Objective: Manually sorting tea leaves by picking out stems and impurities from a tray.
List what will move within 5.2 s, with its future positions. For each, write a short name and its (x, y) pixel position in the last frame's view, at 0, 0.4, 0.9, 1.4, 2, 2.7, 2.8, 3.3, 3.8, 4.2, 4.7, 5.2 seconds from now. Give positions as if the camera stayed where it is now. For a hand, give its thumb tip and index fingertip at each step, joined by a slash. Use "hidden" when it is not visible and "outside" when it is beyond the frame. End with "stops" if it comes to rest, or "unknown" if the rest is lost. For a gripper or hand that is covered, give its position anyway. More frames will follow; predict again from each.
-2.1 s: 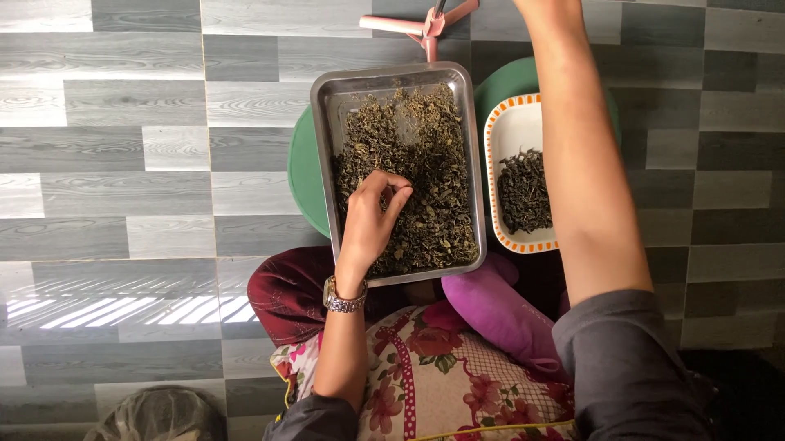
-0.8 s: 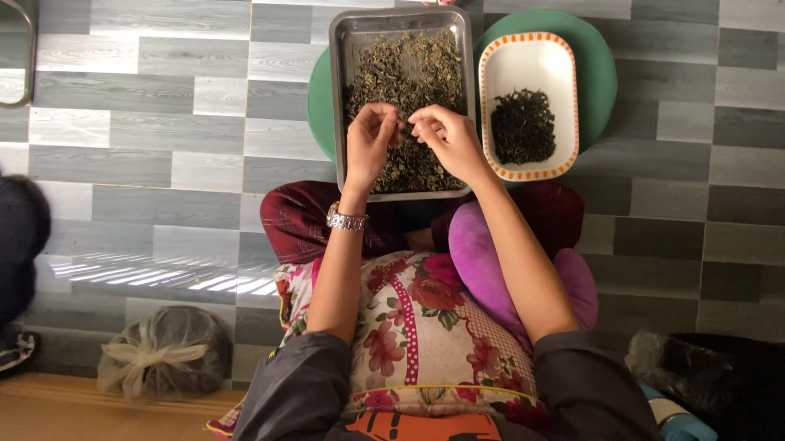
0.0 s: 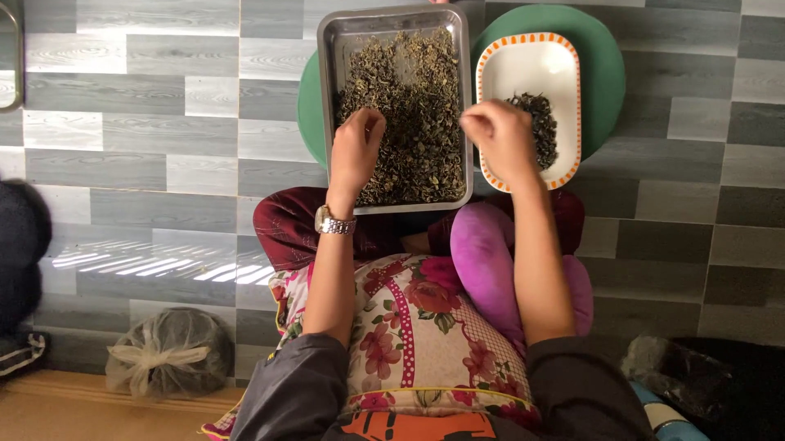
small cluster of dried tea leaves: hidden hidden hidden hidden hidden hidden hidden hidden hidden hidden (429, 111) (412, 121)
left hand: (379, 119)/(383, 122) (416, 124)/(409, 121) (413, 131)/(409, 130) (411, 137)/(412, 136) (409, 137)/(414, 133) (416, 144)/(414, 134) (419, 146)/(415, 136) (403, 138)/(405, 125) (407, 139)/(402, 129) (409, 138)/(405, 129) (407, 130)/(403, 117) (410, 129)/(406, 107)
right hand: (465, 118)/(463, 117) (536, 132)/(546, 139) (508, 129)/(503, 124) (418, 136)/(414, 126) (425, 136)/(422, 134) (425, 140)/(423, 136) (426, 141)/(425, 137) (517, 144)/(517, 142) (451, 118)/(443, 97) (440, 118)/(431, 95) (427, 116)/(418, 104) (421, 117)/(410, 108)

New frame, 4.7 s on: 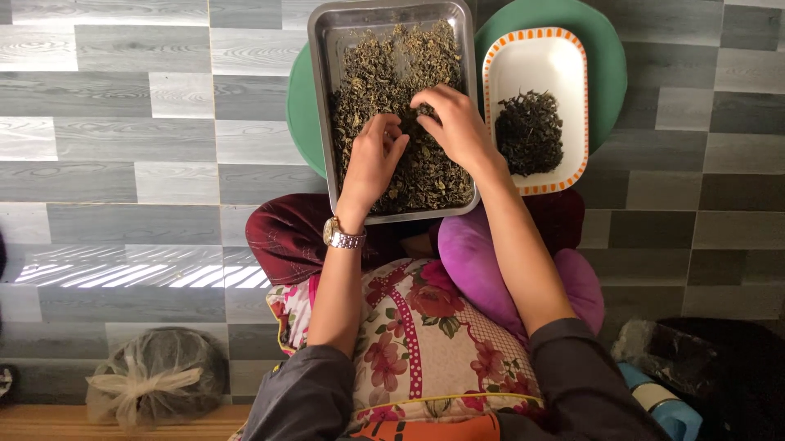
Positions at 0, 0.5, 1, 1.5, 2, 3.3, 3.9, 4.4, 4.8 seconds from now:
small cluster of dried tea leaves: (424, 111) (408, 124) (420, 123) (416, 123) (406, 121) (398, 126) (415, 127) (413, 126) (407, 126)
left hand: (403, 134)/(398, 119) (407, 133)/(402, 109) (397, 135)/(397, 120) (384, 133)/(391, 108) (384, 130)/(387, 107) (392, 129)/(394, 108) (407, 131)/(403, 109) stops
right hand: (422, 117)/(412, 105) (418, 119)/(406, 110) (441, 107)/(422, 102) (432, 117)/(420, 107) (426, 119)/(421, 106) (453, 105)/(443, 100) (545, 101)/(549, 86) (534, 101)/(540, 79) (483, 106)/(474, 102)

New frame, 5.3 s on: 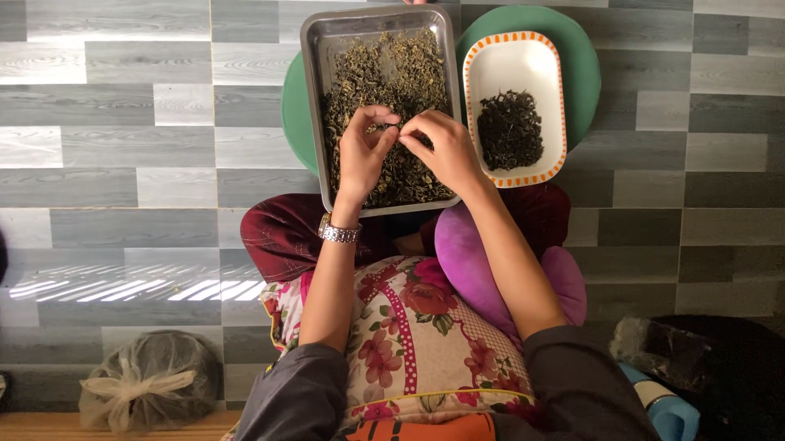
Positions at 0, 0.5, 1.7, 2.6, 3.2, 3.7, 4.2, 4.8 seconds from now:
left hand: (393, 130)/(388, 109) (381, 135)/(380, 114) (414, 139)/(414, 133) (395, 156)/(377, 137) (398, 162)/(387, 125) (401, 152)/(392, 118) (396, 139)/(396, 126) (409, 140)/(400, 128)
right hand: (407, 134)/(404, 133) (531, 107)/(538, 98) (425, 142)/(424, 138) (449, 130)/(443, 117) (422, 149)/(406, 125) (408, 145)/(397, 123) (412, 136)/(407, 120) (412, 133)/(408, 122)

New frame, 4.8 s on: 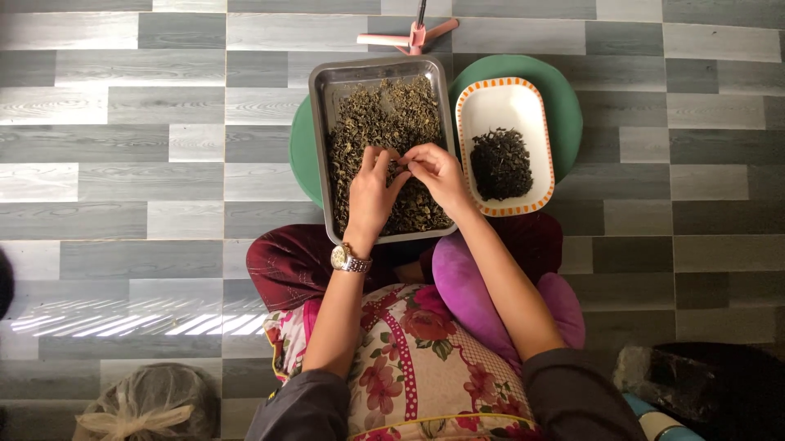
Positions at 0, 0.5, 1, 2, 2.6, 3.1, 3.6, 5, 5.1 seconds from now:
left hand: (407, 171)/(398, 160) (403, 173)/(399, 167) (397, 164)/(393, 161) (409, 167)/(404, 164) (383, 152)/(383, 149) (392, 179)/(385, 171) (393, 183)/(389, 177) (378, 166)/(389, 155) (382, 167)/(392, 156)
right hand: (409, 164)/(405, 154) (409, 164)/(404, 154) (415, 154)/(407, 145) (413, 165)/(410, 161) (438, 145)/(434, 139) (522, 139)/(520, 138) (505, 154)/(507, 149) (447, 163)/(442, 163) (437, 167)/(432, 167)

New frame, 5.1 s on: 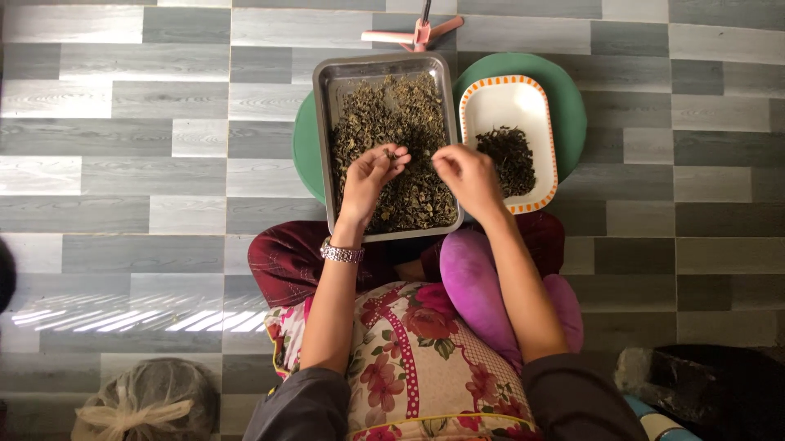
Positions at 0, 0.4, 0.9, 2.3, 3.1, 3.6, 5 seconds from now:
dried tea leaf sprig: (391, 156) (402, 161) (402, 161) (405, 161) (413, 163) hidden hidden
left hand: (383, 157)/(394, 146) (396, 162)/(402, 153) (396, 164)/(399, 158) (395, 157)/(396, 154) (410, 170)/(410, 166) (394, 160)/(394, 157) (405, 176)/(400, 161)
right hand: (438, 158)/(433, 157) (409, 168)/(408, 160) (409, 166)/(409, 165) (412, 160)/(413, 159) (421, 164)/(416, 162) (452, 147)/(449, 145) (409, 164)/(409, 161)

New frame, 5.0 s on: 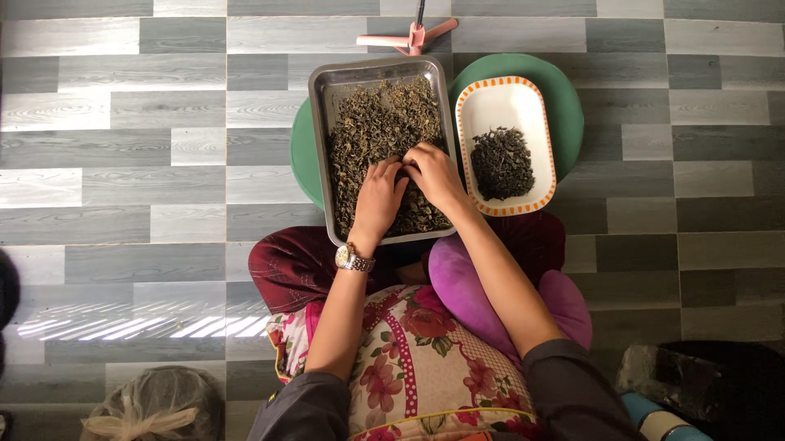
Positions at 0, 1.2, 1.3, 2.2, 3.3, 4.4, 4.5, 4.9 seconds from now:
dried tea leaf with stem: hidden (399, 161) (400, 161) (406, 164) (400, 162) (403, 156) (406, 156) (426, 147)
left hand: (405, 178)/(399, 164) (402, 168)/(390, 152) (402, 168)/(391, 153) (402, 167)/(398, 161) (396, 166)/(392, 159) (398, 157)/(400, 138) (405, 159)/(411, 142) (406, 160)/(426, 143)
right hand: (408, 166)/(408, 163) (414, 154)/(410, 149) (415, 154)/(412, 149) (413, 158)/(411, 154) (410, 165)/(407, 162) (438, 138)/(405, 146) (439, 140)/(410, 150) (434, 144)/(408, 149)

